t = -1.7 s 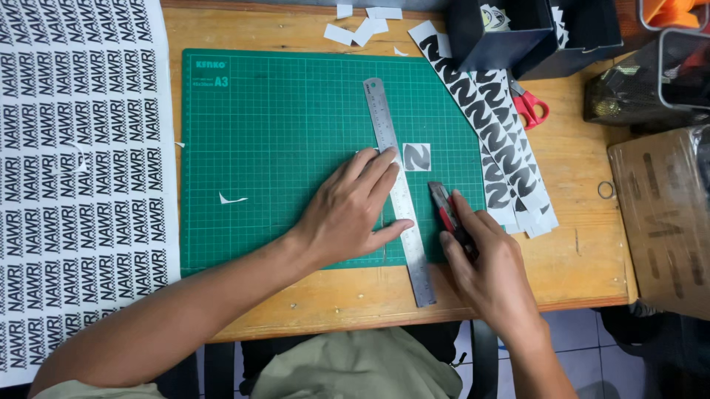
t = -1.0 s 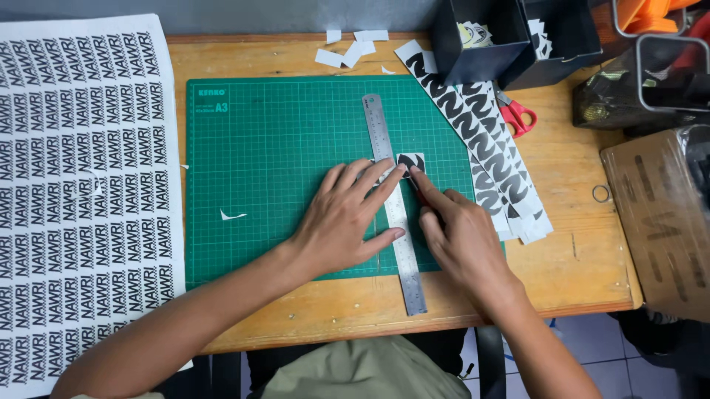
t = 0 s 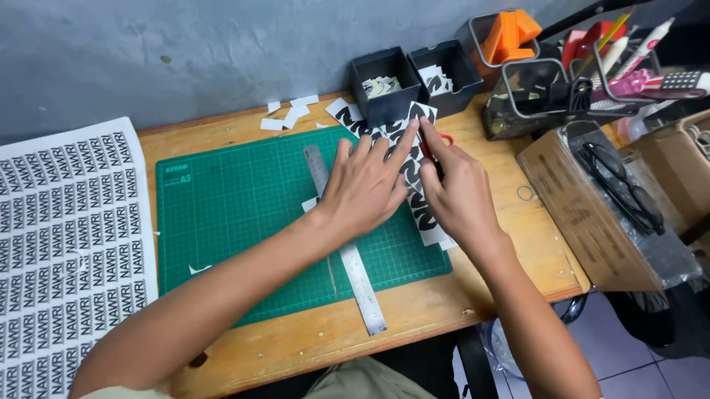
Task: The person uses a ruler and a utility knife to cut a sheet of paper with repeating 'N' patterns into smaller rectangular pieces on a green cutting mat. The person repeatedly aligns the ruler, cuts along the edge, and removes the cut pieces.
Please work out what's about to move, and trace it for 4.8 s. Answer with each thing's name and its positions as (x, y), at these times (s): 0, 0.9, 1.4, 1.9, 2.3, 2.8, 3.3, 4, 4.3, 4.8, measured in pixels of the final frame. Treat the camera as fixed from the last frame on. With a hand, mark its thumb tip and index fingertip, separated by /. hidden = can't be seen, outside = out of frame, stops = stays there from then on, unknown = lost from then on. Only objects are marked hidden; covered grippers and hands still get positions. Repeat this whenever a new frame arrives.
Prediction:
red utility knife: (428, 153) (366, 201) (370, 195) (357, 197) (357, 201) (358, 200) (358, 199) (378, 187) (375, 187) (368, 190)
paper square with one N: hidden (329, 206) (348, 191) stops
left hand: (402, 176)/(418, 120) (326, 245)/(317, 212) (350, 248)/(344, 209) (353, 249)/(335, 215) (352, 247)/(334, 202) (353, 242)/(330, 198) stops
right hand: (428, 162)/(420, 121) (372, 219)/(363, 181) (364, 211)/(369, 171) (356, 211)/(356, 174) (356, 216)/(354, 180) (354, 212)/(354, 178) (354, 211)/(355, 179) (372, 198)/(379, 167) (370, 198)/(376, 167) (362, 201)/(367, 168)

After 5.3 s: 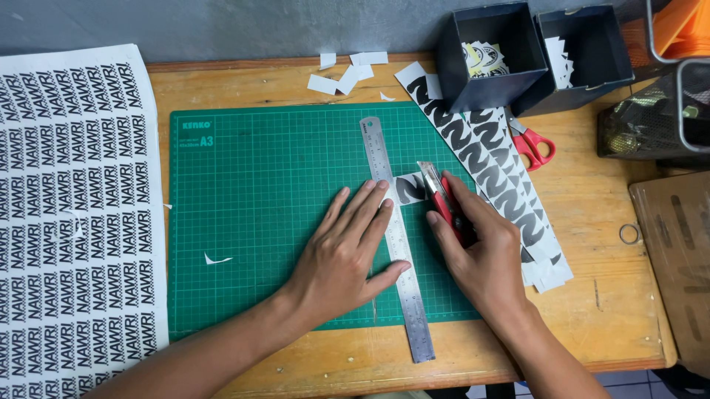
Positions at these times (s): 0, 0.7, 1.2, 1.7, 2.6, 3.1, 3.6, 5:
red utility knife: (442, 201) (446, 196) (410, 221) (384, 231) (393, 286) (433, 299) (436, 296) outside
paper square with one N: (410, 188) (410, 188) (410, 188) (410, 188) (410, 188) (410, 188) (410, 188) (530, 154)
left hand: (412, 261)/(391, 205) (411, 262)/(392, 205) (413, 265)/(392, 205) (399, 261)/(390, 209) (400, 256)/(394, 208) (393, 254)/(404, 197) (400, 254)/(402, 197) (463, 236)/(519, 170)
right hand: (430, 212)/(445, 172) (440, 214)/(450, 168) (428, 236)/(427, 189) (426, 240)/(415, 186) (428, 280)/(425, 222) (447, 265)/(448, 224) (463, 270)/(454, 219) (537, 237)/(524, 175)

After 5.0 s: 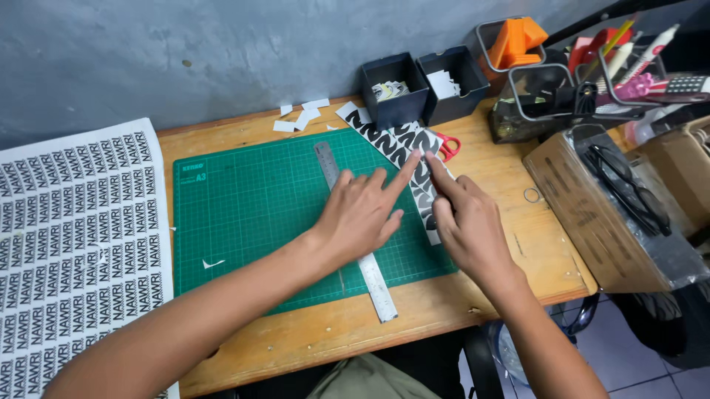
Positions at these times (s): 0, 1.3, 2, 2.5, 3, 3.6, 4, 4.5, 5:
red utility knife: (439, 195) (352, 178) (308, 162) (308, 162) (308, 162) (308, 162) (308, 162) (308, 162) (346, 166)
blank white paper offcut: hidden hidden (338, 193) (328, 161) stops
paper strip with repeating N pattern: (394, 153) (394, 153) (394, 153) (394, 153) (394, 153) (394, 156) (393, 140) (323, 233) (313, 223)
left hand: (399, 213)/(418, 153) (342, 232)/(333, 198) (341, 229)/(333, 190) (337, 232)/(333, 189) (346, 245)/(356, 202) (347, 246)/(361, 209) (347, 243)/(355, 204) (327, 218)/(336, 193) (316, 216)/(321, 199)
right hand: (443, 198)/(426, 158) (364, 202)/(371, 176) (356, 210)/(344, 206) (360, 204)/(341, 180) (370, 198)/(364, 191) (407, 182)/(409, 144) (415, 157)/(406, 126) (354, 195)/(340, 168) (384, 194)/(391, 164)

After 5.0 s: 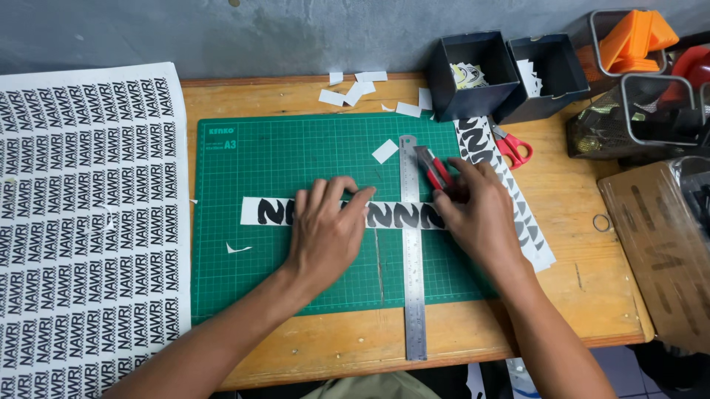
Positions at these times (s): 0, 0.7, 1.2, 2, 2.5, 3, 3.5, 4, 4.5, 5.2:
steel ruler: (412, 246) (426, 247) (439, 249) (422, 243) (406, 242) (404, 248) stops
red utility knife: (437, 175) (418, 200) (410, 203) (424, 185) (420, 187) (423, 176) (431, 149) (433, 165) (427, 159) (434, 178)
paper strip with repeating N pattern: (349, 214) (312, 196) (315, 189) (326, 201) stops
left hand: (360, 210)/(369, 192) (341, 202)/(362, 187) (356, 209)/(368, 187) (377, 223)/(385, 199) (392, 233)/(386, 191) (405, 245)/(386, 196) (406, 246)/(379, 203) (409, 255)/(388, 197) (406, 258)/(398, 197) (407, 258)/(392, 198)
right hand: (438, 196)/(451, 162) (423, 214)/(453, 156) (424, 219)/(453, 152) (413, 194)/(412, 166) (409, 205)/(405, 176) (416, 193)/(420, 154) (436, 173)/(443, 126) (428, 191)/(442, 156) (418, 191)/(427, 162) (408, 194)/(418, 159)

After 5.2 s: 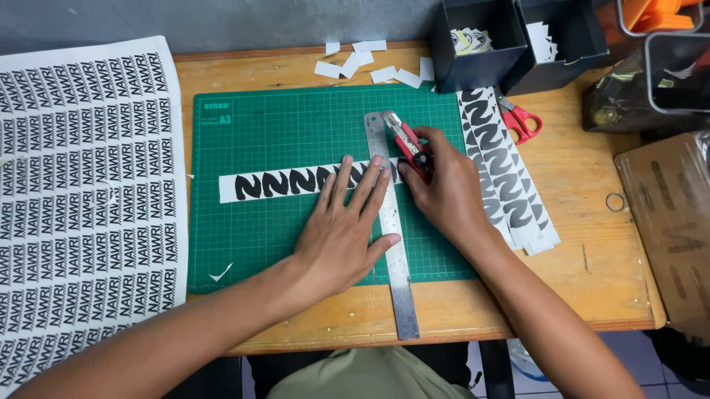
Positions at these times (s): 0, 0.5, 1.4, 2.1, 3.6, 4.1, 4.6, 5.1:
steel ruler: (392, 224) (394, 190) (396, 185) (397, 187) (395, 187) (392, 179) stops
red utility knife: (409, 146) (410, 119) (418, 135) (418, 139) (430, 134) (427, 136) stops
paper strip with repeating N pattern: (318, 180) (322, 152) (323, 145) stops
left hand: (400, 234)/(386, 173) (404, 199)/(393, 136) (405, 196)/(394, 133) stops
right hand: (404, 169)/(414, 132) (402, 143)/(416, 105) (414, 152)/(421, 119) (414, 157)/(421, 125) (420, 150)/(430, 126) stops

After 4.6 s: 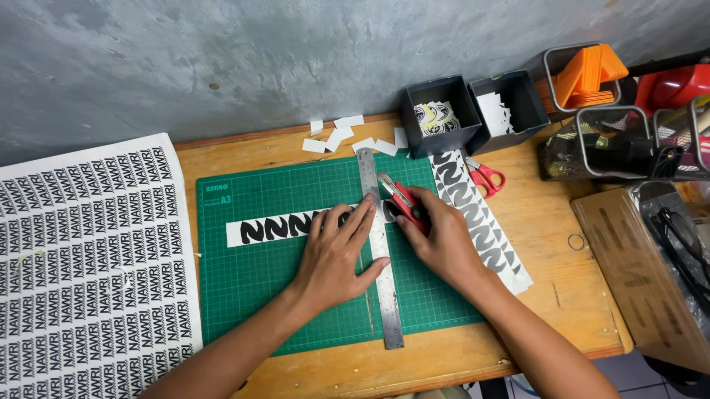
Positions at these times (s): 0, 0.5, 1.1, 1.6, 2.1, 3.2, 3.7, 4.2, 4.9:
red utility knife: (405, 204) (405, 204) (404, 204) (403, 204) (424, 187) (417, 194) stops
right hand: (400, 221)/(406, 190) (400, 220)/(405, 191) (399, 220)/(405, 191) (399, 220)/(404, 191) (414, 206)/(425, 177) (409, 209)/(417, 180) stops

